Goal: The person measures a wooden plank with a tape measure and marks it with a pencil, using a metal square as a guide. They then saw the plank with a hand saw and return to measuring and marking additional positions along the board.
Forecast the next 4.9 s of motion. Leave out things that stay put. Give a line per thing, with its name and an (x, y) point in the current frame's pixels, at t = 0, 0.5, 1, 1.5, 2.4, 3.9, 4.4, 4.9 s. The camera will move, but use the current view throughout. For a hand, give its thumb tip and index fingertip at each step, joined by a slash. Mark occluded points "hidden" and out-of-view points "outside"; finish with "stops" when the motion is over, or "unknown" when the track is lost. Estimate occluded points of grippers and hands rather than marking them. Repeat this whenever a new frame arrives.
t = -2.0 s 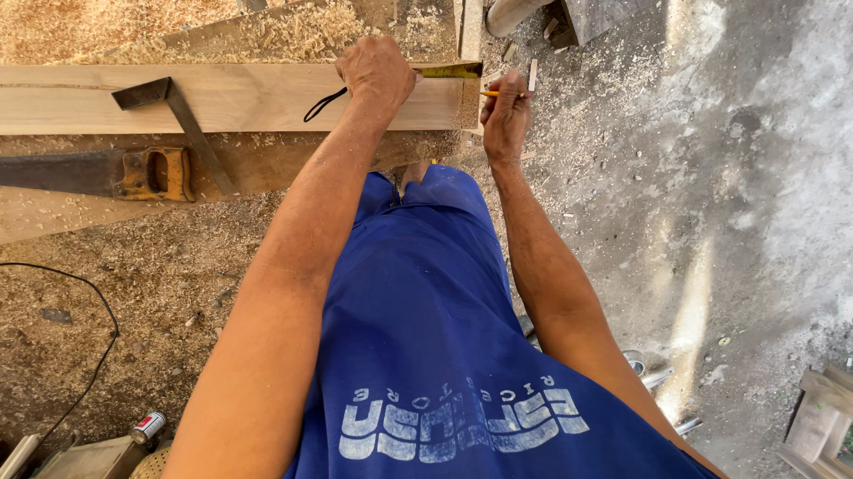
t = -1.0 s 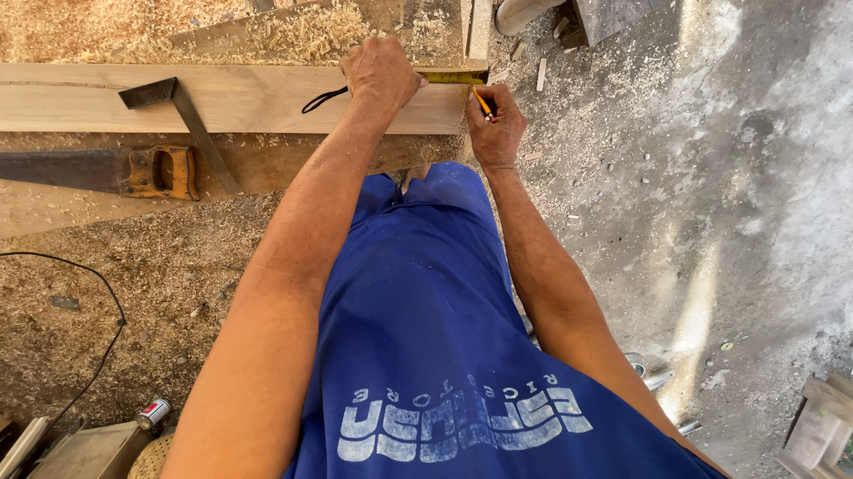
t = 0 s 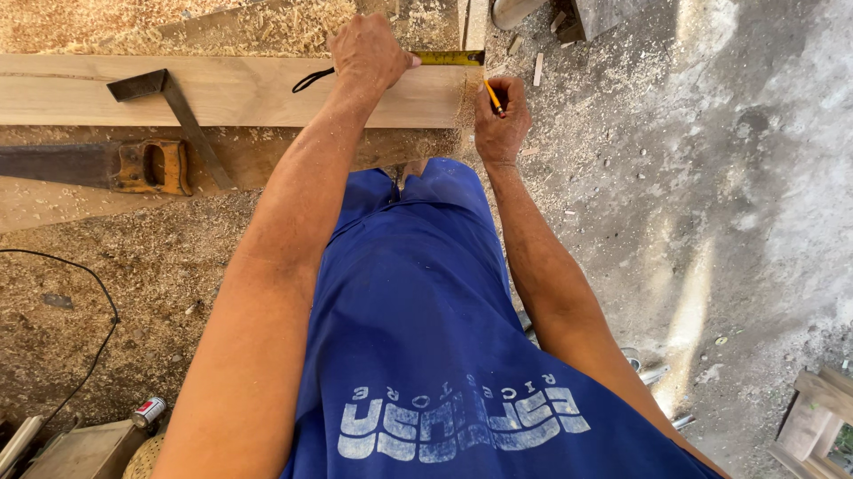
green and black tape measure: (381, 55) (384, 52) (384, 51) (384, 52) (385, 52) (368, 63) (285, 83) (285, 85)
yellow pencil: (493, 96) (488, 89) (488, 87) (490, 86) (491, 86) (472, 96) hidden hidden
metal try square: (177, 106) (177, 106) (177, 106) (177, 106) (177, 106) (177, 106) (177, 106) (199, 114)
left hand: (431, 56)/(386, 41) (429, 53)/(386, 27) (429, 53)/(386, 25) (430, 53)/(385, 26) (430, 52)/(383, 29) (418, 53)/(373, 35) (342, 42)/(298, 13) (194, 79)/(186, 44)
right hand: (483, 77)/(491, 82) (477, 72)/(485, 74) (479, 70)/(487, 74) (480, 66)/(489, 71) (481, 63)/(489, 69) (461, 66)/(460, 84) (382, 85)/(386, 100) (312, 114)/(323, 120)

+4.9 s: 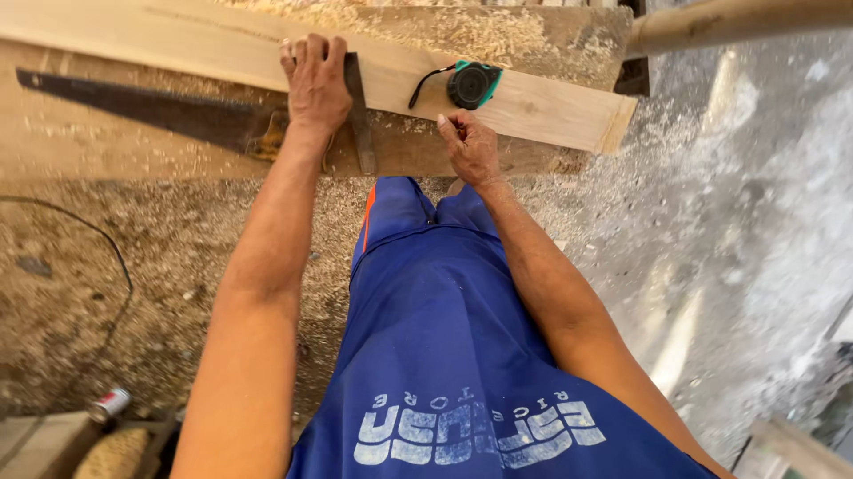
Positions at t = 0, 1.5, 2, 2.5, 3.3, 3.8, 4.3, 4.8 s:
yellow pencil: hidden (650, 113) (645, 117) (642, 131) (433, 121) (304, 115) (266, 98) (266, 98)
metal try square: (356, 93) (613, 117) (610, 119) (618, 114) (524, 130) (285, 155) (259, 166) (273, 153)
hand saw with wooden handle: (213, 120) (213, 120) (213, 120) (213, 120) (213, 120) (213, 120) (249, 117) (257, 107)
left hand: (334, 59)/(343, 25) (600, 105)/(606, 69) (597, 103)/(600, 74) (601, 100)/(608, 69) (502, 104)/(500, 78) (274, 135)/(253, 129) (252, 147)/(244, 147) (271, 130)/(261, 136)
right hand: (440, 114)/(443, 121) (598, 131)/(605, 112) (598, 133)/(603, 115) (591, 143)/(598, 124) (517, 145)/(520, 133) (346, 118)/(347, 105) (362, 149)/(369, 131) (352, 129)/(360, 123)

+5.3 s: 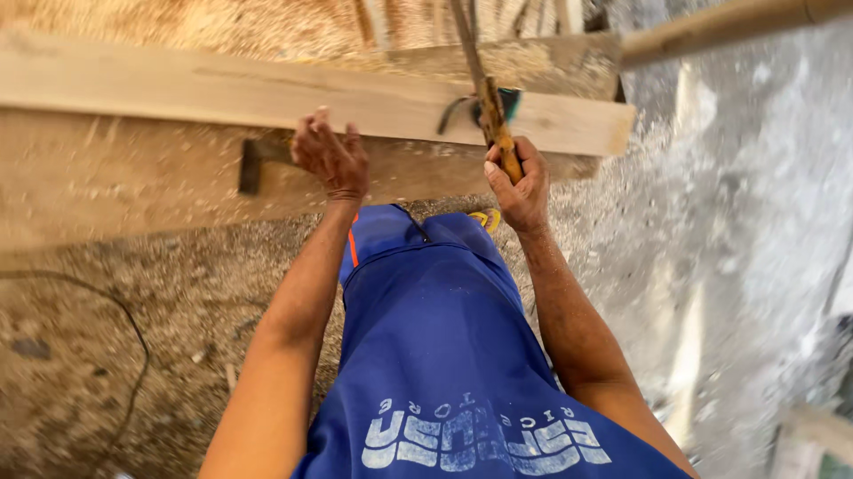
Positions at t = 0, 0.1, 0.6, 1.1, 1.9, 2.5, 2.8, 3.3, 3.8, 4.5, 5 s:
hand saw with wooden handle: (480, 82) (547, 92) (641, 138) (626, 134) (623, 107) (609, 97) (617, 196) (611, 203) (608, 200) (613, 179) (606, 203)
left hand: (351, 115)/(320, 100) (419, 114)/(402, 97) (606, 85)/(588, 78) (593, 96)/(574, 89) (581, 109)/(563, 107) (579, 113)/(563, 111) stops
right hand: (489, 165)/(494, 160) (525, 173)/(535, 164) (633, 190)/(630, 190) (634, 196)/(630, 174) (627, 169)/(629, 150) (610, 163)/(613, 145) (647, 274)/(652, 248) (641, 284)/(646, 257) (636, 280)/(645, 255) (629, 234)/(642, 210) (636, 281)/(640, 257)

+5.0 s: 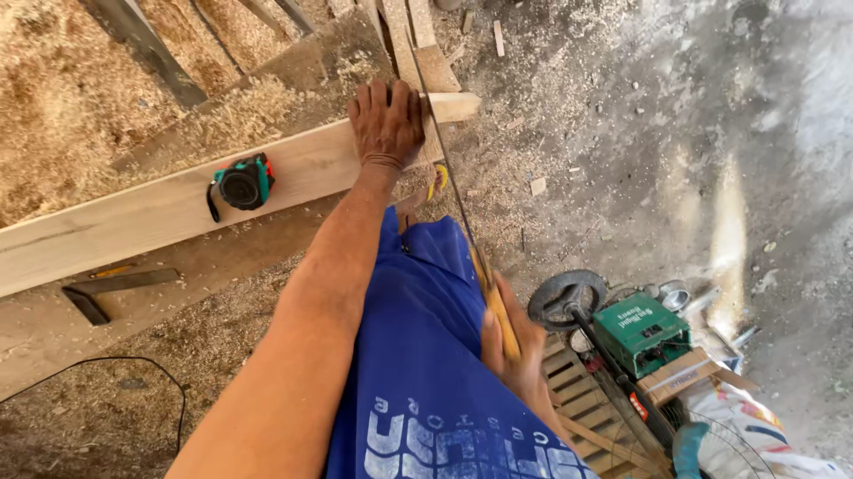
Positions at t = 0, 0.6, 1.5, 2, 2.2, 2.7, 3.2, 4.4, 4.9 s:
hand saw with wooden handle: (461, 210) (452, 170) (454, 183) (431, 127) (462, 207) (466, 225) (461, 211) (472, 232) (470, 229)
right hand: (494, 306)/(502, 271) (478, 245)/(490, 209) (471, 268)/(488, 232) (456, 218)/(470, 184) (485, 296)/(497, 261) (491, 317)/(506, 284) (488, 309)/(502, 273) (495, 325)/(507, 288) (493, 321)/(508, 284)

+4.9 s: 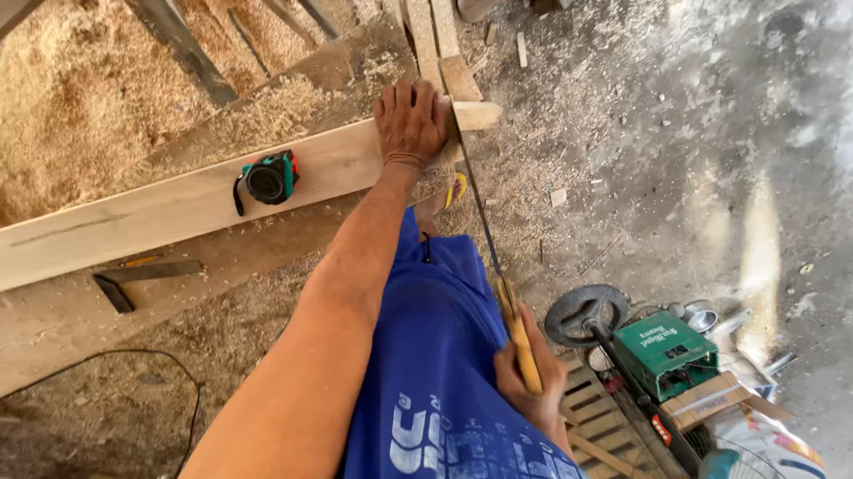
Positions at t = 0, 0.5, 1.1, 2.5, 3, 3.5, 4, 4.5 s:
hand saw with wooden handle: (486, 233) (480, 210) (483, 230) (440, 83) (445, 113) (466, 174) (476, 223) (472, 213)
left hand: (440, 99)/(428, 95) (438, 95)/(426, 93) (437, 98)/(425, 89) (433, 83)/(421, 86) (433, 89)/(420, 86) (432, 89)/(421, 87) (433, 84)/(418, 77) (429, 82)/(415, 83)
right hand: (507, 327)/(523, 290) (495, 315)/(515, 276) (504, 335)/(522, 296) (452, 167)/(466, 129) (462, 201)/(475, 167) (477, 248)/(492, 212) (496, 312)/(511, 278) (492, 305)/(506, 273)

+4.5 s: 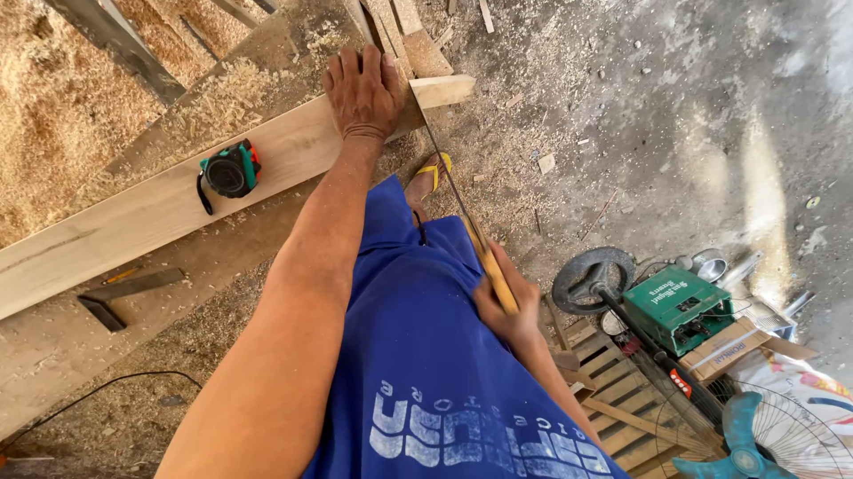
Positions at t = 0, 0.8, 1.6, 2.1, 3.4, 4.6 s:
green and black tape measure: (229, 170) (229, 170) (229, 170) (229, 170) (229, 170) (360, 144)
yellow pencil: (121, 275) (121, 275) (121, 275) (121, 275) (158, 248) (403, 134)
hand saw with wooden handle: (450, 184) (465, 195) (389, 180) (152, 271) (107, 336) (97, 335)
left hand: (388, 55)/(374, 58) (389, 54)/(376, 55) (397, 172)/(396, 170) (198, 250)/(201, 245) (179, 275)/(189, 290) (394, 142)/(380, 105)
right hand: (484, 275)/(493, 239) (492, 268)/(500, 237) (453, 192)/(454, 154) (305, 219)/(262, 221) (194, 223)/(186, 217) (389, 118)/(390, 102)

